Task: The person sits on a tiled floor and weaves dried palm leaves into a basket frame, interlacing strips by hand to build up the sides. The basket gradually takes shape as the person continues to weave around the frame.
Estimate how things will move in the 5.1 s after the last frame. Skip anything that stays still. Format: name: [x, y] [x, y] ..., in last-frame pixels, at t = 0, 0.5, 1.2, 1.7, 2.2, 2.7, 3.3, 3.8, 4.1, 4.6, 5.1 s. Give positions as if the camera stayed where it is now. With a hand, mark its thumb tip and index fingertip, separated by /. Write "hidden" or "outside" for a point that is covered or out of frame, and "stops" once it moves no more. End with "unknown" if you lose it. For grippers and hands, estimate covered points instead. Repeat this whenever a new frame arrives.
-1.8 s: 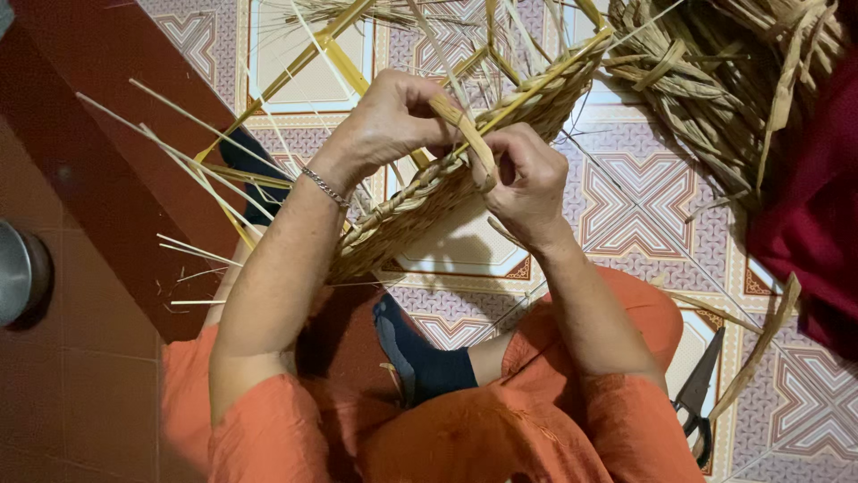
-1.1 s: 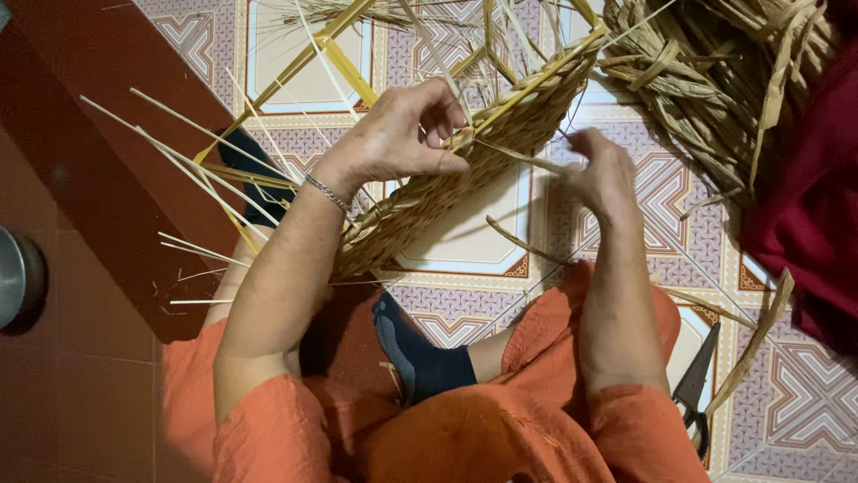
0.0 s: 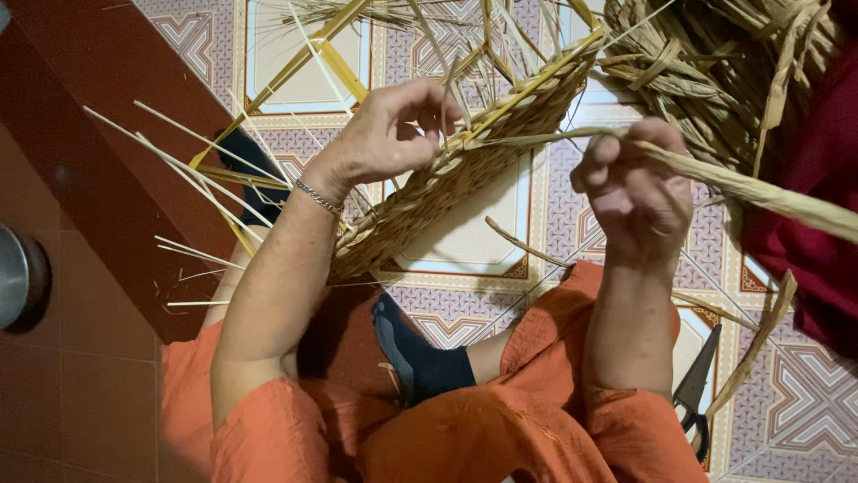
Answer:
partly woven basket frame: [402, 168] [405, 167] [404, 166] [401, 156] [398, 152] [396, 151] [395, 151] [395, 155] [404, 157] stops
dried palm leaf weaving strip: [670, 161] [492, 166] [453, 103] [461, 116] [458, 129] [547, 133] [542, 145] [524, 155] [592, 230] [509, 153] [490, 85]
left hand: [430, 140]/[452, 118] [449, 120]/[442, 90] [436, 74]/[447, 69] [474, 115]/[466, 100] [472, 122]/[472, 114] [461, 130]/[474, 120] [472, 113]/[464, 113] [463, 99]/[459, 105] [469, 76]/[472, 96] [485, 109]/[457, 42] [478, 77]/[476, 71]
right hand: [638, 163]/[645, 136] [522, 200]/[536, 227] [526, 126]/[527, 121] [488, 129]/[506, 126] [491, 135]/[494, 134] [620, 142]/[621, 141] [508, 131]/[518, 137] [556, 169]/[557, 157] [574, 220]/[564, 179] [540, 189]/[558, 218] [537, 137]/[529, 138]

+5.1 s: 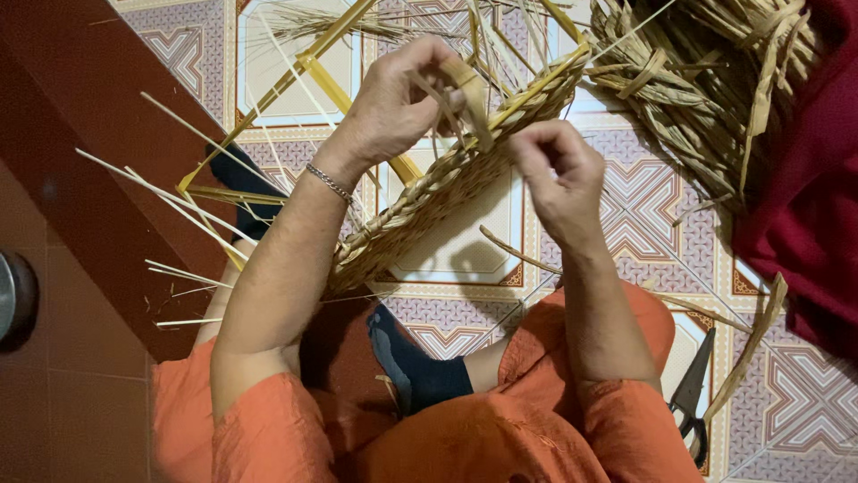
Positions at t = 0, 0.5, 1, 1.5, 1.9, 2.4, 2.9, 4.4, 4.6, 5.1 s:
dried palm leaf weaving strip: [472, 97] [466, 102] [459, 105] [471, 134] [521, 161] [479, 157] [486, 152] [478, 152] [466, 110] [478, 106]
left hand: [460, 90]/[458, 84] [477, 130]/[464, 105] [469, 109]/[455, 113] [463, 102]/[458, 104] [444, 130]/[460, 121] [466, 142]/[452, 132] [466, 154]/[448, 138] [469, 103]/[469, 102] [459, 108]/[459, 94] [477, 125]/[460, 111]
right hand: [519, 143]/[512, 145] [484, 150]/[492, 142] [483, 145]/[487, 136] [515, 164]/[514, 166] [553, 177]/[563, 173] [474, 159]/[474, 161] [495, 154]/[503, 164] [527, 147]/[501, 165] [499, 146]/[506, 142] [482, 138]/[492, 133]

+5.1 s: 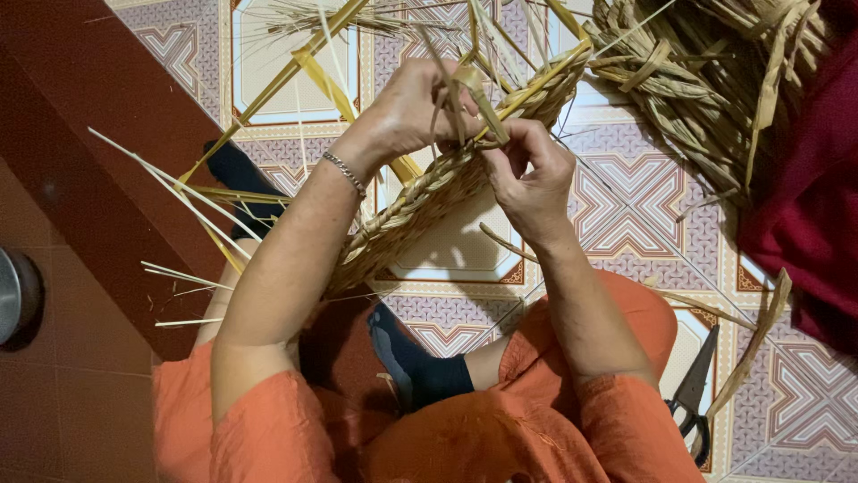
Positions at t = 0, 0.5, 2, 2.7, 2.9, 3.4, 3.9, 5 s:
dried palm leaf weaving strip: [480, 105] [465, 108] [542, 150] [507, 135] [511, 137] [470, 98] [490, 105] [538, 143]
left hand: [479, 124]/[462, 110] [480, 134]/[478, 118] [465, 105]/[485, 99] [494, 140]/[501, 113] [462, 146]/[491, 117] [447, 89]/[453, 79] [480, 129]/[470, 95] [456, 130]/[477, 102]
right hand: [484, 137]/[494, 132] [495, 154]/[496, 153] [583, 148]/[573, 161] [531, 138]/[522, 157] [527, 140]/[511, 146] [498, 139]/[512, 133] [497, 143]/[506, 136] [582, 151]/[580, 124]

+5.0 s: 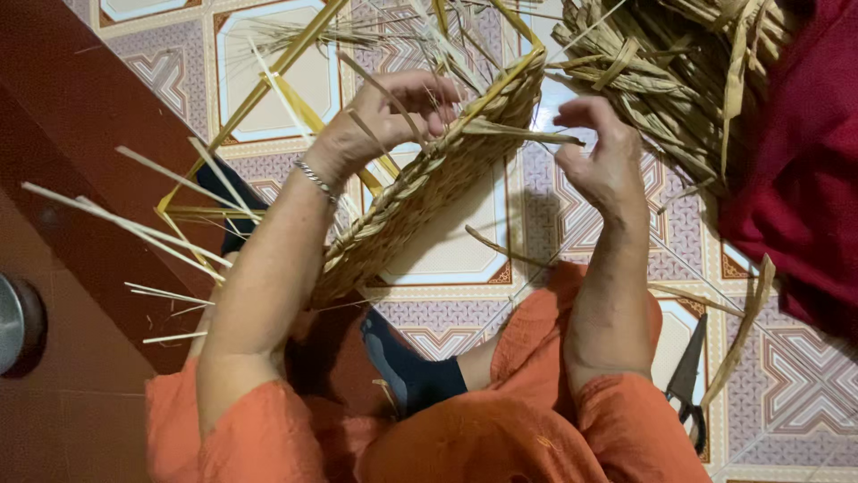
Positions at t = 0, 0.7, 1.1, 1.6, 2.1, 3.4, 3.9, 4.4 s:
partly woven basket frame: [362, 168] [358, 161] [357, 179] [357, 190] [355, 192] [369, 194] stops
dried palm leaf weaving strip: [526, 134] [486, 171] [488, 214] [462, 204] [443, 176] [487, 212] [529, 238] [527, 241]
left hand: [438, 125]/[459, 96] [408, 201]/[411, 178] [384, 238]/[410, 190] [439, 198]/[436, 170] [440, 160]/[441, 159] [475, 199]/[479, 197] [480, 203]/[483, 201] [497, 203]/[493, 202]
right hand: [570, 141]/[567, 113] [506, 187]/[512, 173] [525, 232]/[518, 223] [481, 225]/[488, 242] [484, 218]/[510, 215] [508, 232]/[520, 233] [569, 248]/[577, 252] [531, 265]/[538, 237]

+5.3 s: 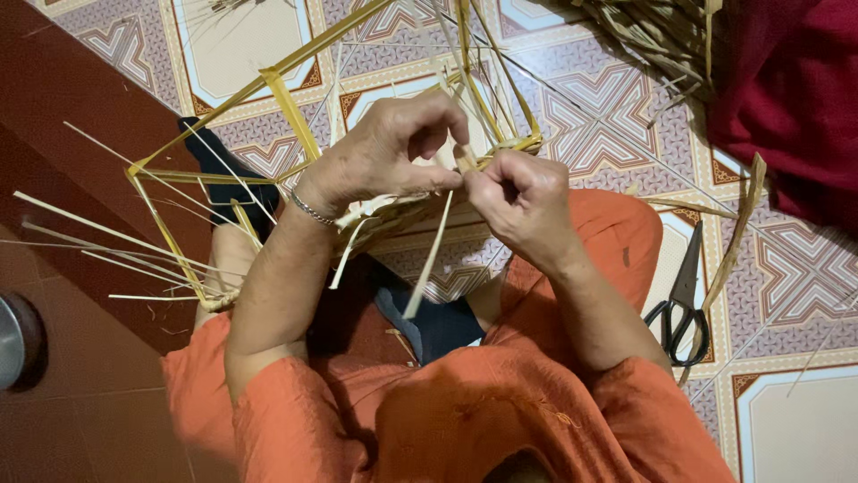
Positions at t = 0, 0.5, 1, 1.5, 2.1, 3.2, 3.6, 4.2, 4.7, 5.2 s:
dried palm leaf weaving strip: [465, 160] [451, 139] [455, 139] [465, 143] [462, 158] [519, 186] [499, 182] [498, 190] [450, 124] [468, 145]
left hand: [459, 181]/[458, 140] [433, 118]/[446, 111] [460, 139]/[458, 114] [479, 150]/[480, 139] [461, 162]/[490, 150] [473, 153]/[471, 153] [466, 134]/[465, 152] [445, 140]/[477, 139] [456, 131]/[466, 127] [452, 123]/[457, 114]
right hand: [469, 172]/[489, 190] [493, 175]/[509, 171] [489, 165]/[508, 168] [488, 168]/[505, 160] [490, 173]/[495, 176] [566, 205]/[565, 177] [501, 198]/[520, 201] [499, 230]/[489, 184] [528, 174]/[537, 169] [492, 171]/[510, 178]

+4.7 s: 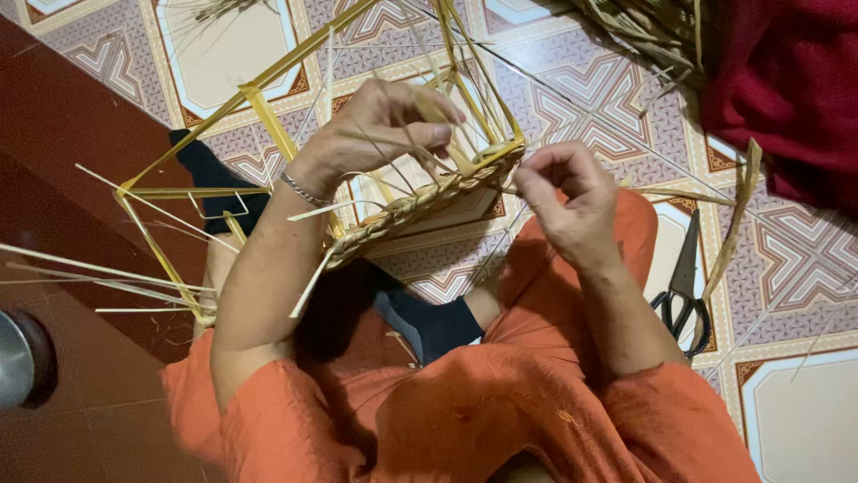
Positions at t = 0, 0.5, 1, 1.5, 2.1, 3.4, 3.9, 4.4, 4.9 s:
partly woven basket frame: [323, 166] [327, 164] [332, 167] [332, 166] [334, 167] [358, 163] stops
dried palm leaf weaving strip: [442, 127] [462, 147] [460, 156] [470, 158] [509, 188] [510, 162] [506, 156] [509, 157] [517, 159]
left hand: [448, 135]/[458, 129] [445, 126]/[449, 117] [466, 154]/[478, 137] [472, 161]/[472, 147] [476, 145]/[482, 152] [506, 139]/[521, 134] [508, 154]/[508, 147] [515, 154]/[516, 141] [512, 150]/[522, 141]
right hand: [523, 175]/[531, 170] [486, 172]/[505, 179] [486, 175]/[504, 171] [486, 174]/[500, 164] [537, 191]/[543, 197] [528, 173]/[546, 152] [527, 164]/[557, 149] [526, 168]/[539, 160] [535, 173]/[543, 175]

